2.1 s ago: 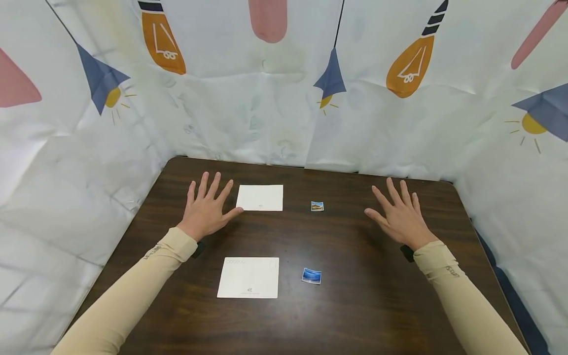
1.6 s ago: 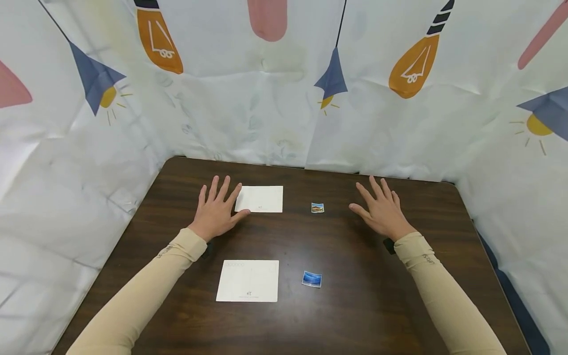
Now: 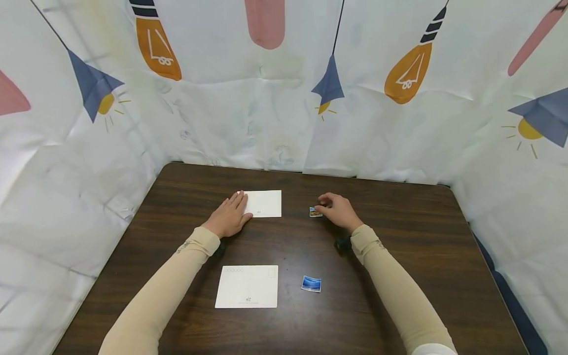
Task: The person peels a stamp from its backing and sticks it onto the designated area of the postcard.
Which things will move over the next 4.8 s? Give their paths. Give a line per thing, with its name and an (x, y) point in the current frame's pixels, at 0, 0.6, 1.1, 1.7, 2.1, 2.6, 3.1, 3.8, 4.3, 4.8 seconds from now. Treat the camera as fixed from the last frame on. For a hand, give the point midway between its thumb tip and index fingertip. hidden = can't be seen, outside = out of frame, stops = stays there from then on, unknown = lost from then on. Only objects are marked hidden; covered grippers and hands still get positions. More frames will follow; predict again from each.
right hand: (309, 205) (308, 211) stops

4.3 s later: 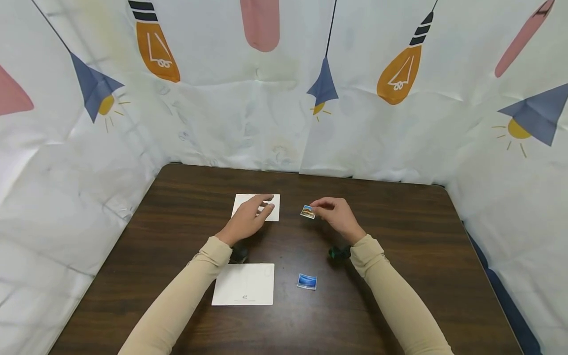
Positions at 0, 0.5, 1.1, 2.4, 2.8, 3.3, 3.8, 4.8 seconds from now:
left hand: (264, 202) (278, 209) (287, 219) (287, 220) (286, 219) (285, 217) (286, 217) (289, 221)
right hand: (302, 209) (301, 212) (297, 217) (300, 220) (298, 222) (298, 223) (298, 222) (299, 218)

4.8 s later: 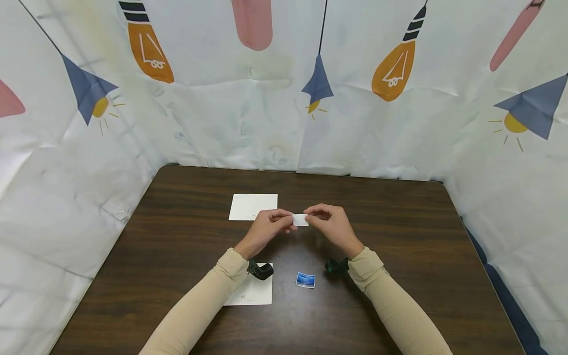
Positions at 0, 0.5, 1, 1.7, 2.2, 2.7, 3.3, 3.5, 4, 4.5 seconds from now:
right hand: (296, 217) (297, 217) (299, 214) (289, 222) (287, 225) stops

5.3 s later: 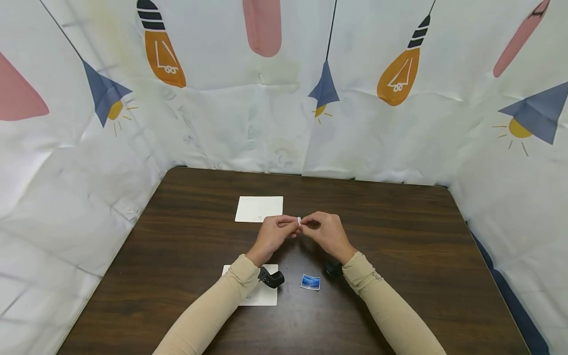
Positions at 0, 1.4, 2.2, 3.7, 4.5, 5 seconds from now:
small white backing paper: (300, 221) (302, 221) (309, 216) (314, 214) (315, 224) (315, 227)
right hand: (293, 227) (299, 223) (304, 219) (311, 216) (311, 224) (311, 227)

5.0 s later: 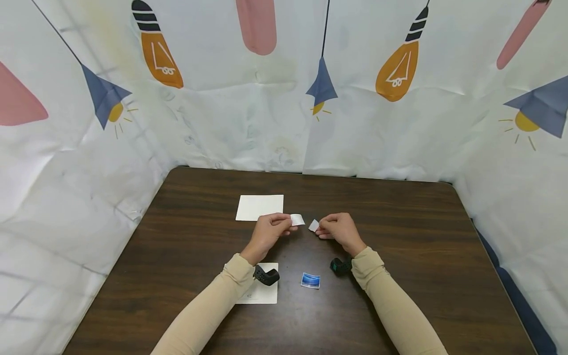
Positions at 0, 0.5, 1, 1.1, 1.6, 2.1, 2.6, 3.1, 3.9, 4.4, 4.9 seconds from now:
left hand: (284, 221) (285, 222) (284, 222) (284, 222) (284, 221) (284, 222) (285, 223) (286, 227) (285, 227) (282, 228) (266, 218)
right hand: (311, 226) (312, 227) (312, 227) (311, 226) (306, 225) (302, 227) (300, 230) (298, 231) (296, 232) (292, 227) (287, 220)

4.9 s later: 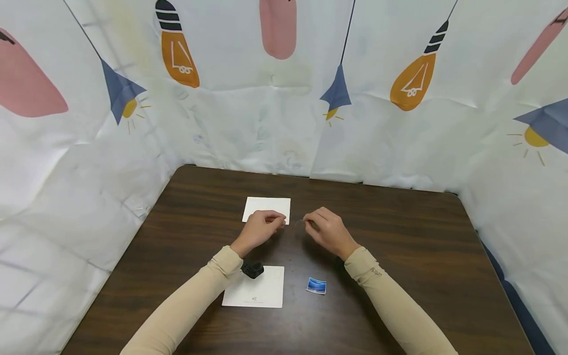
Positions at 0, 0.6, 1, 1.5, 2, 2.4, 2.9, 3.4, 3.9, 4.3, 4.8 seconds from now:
orange and blue landscape stamp: (298, 221) (296, 215) (294, 209) (285, 203) (283, 201) stops
left hand: (275, 221) (262, 210) (250, 208) (245, 211) stops
right hand: (297, 223) (293, 215) (290, 209) (281, 204) (279, 201) stops

